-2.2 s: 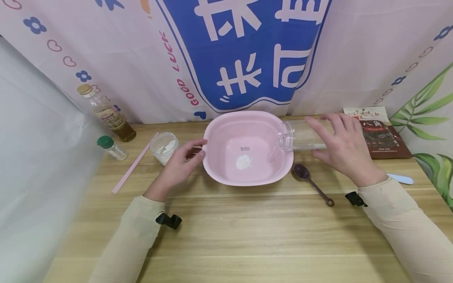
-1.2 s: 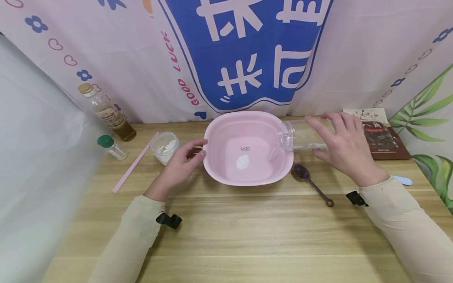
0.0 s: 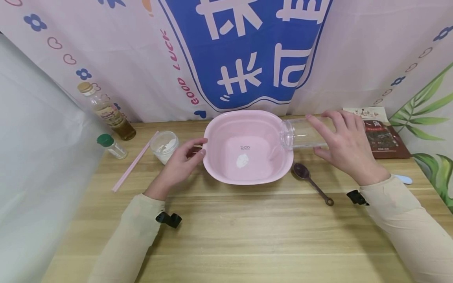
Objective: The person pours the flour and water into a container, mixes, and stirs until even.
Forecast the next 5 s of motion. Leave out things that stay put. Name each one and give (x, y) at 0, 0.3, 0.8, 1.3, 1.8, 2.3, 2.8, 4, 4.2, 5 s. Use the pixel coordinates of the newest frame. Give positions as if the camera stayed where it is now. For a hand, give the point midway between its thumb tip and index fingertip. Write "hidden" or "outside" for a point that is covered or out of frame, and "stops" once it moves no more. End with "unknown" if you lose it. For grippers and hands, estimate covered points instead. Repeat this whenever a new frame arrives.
clear plastic bottle: (311, 134) (312, 133) (311, 133) (311, 133) (311, 133) (311, 133) (310, 133) (309, 132) (310, 132) (322, 128)
right hand: (306, 133) (305, 133) (305, 133) (304, 133) (304, 133) (303, 133) (302, 133) (301, 133) (303, 133) (316, 126)

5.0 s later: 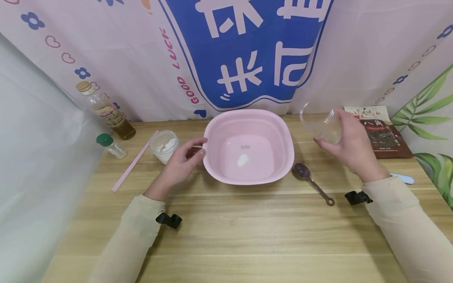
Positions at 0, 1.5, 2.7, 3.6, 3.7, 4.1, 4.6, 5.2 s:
clear plastic bottle: (323, 127) (336, 120) stops
right hand: (317, 126) (330, 119) (335, 143) (319, 192) (318, 194) (316, 197) (315, 200) (317, 197)

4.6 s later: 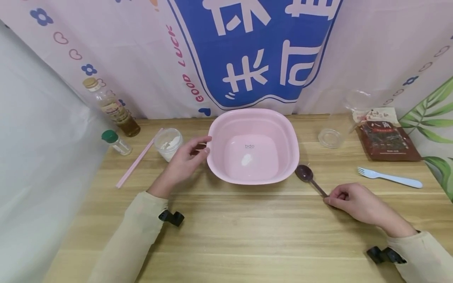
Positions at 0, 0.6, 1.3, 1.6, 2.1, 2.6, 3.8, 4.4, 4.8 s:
dark brown spoon: (314, 183) (317, 180) (326, 163) (322, 156) (303, 146) (285, 146) (272, 162) (262, 154) (269, 146)
right hand: (320, 202) (322, 199) (326, 182) (323, 175) (310, 164) (297, 154) (274, 158) (264, 151) (271, 144)

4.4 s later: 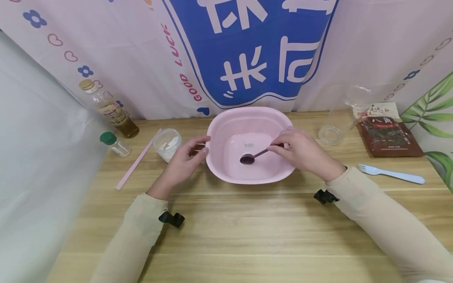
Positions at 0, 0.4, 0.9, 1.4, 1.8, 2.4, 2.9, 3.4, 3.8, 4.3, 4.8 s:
dark brown spoon: (261, 153) (269, 144) (261, 158) (261, 147) (272, 143) (259, 161) (270, 144) (261, 151) (262, 150) (268, 147) (258, 159)
right hand: (264, 150) (270, 143) (263, 154) (264, 148) (275, 142) (265, 159) (274, 145) (265, 150) (266, 147) (272, 146) (263, 156)

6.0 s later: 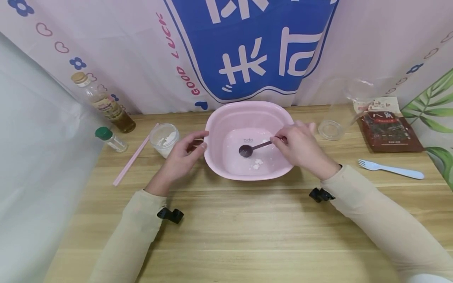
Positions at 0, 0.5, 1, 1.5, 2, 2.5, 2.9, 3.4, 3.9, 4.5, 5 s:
dark brown spoon: (260, 145) (266, 149) (264, 142) (259, 150) (274, 143) (260, 144) (273, 140) (257, 143) (276, 141) (265, 137) (261, 150)
right hand: (267, 142) (272, 143) (272, 138) (267, 145) (280, 141) (265, 141) (277, 135) (263, 140) (275, 131) (267, 133) (267, 144)

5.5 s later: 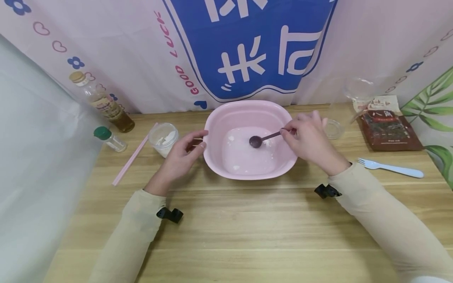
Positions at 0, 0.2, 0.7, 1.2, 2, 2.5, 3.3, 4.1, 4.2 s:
dark brown spoon: (270, 136) (270, 138) (260, 142) (251, 156) (269, 137) (274, 131) (280, 135) (276, 126) (275, 126)
right hand: (276, 134) (277, 134) (266, 140) (257, 152) (276, 134) (280, 130) (287, 128) (284, 120) (283, 120)

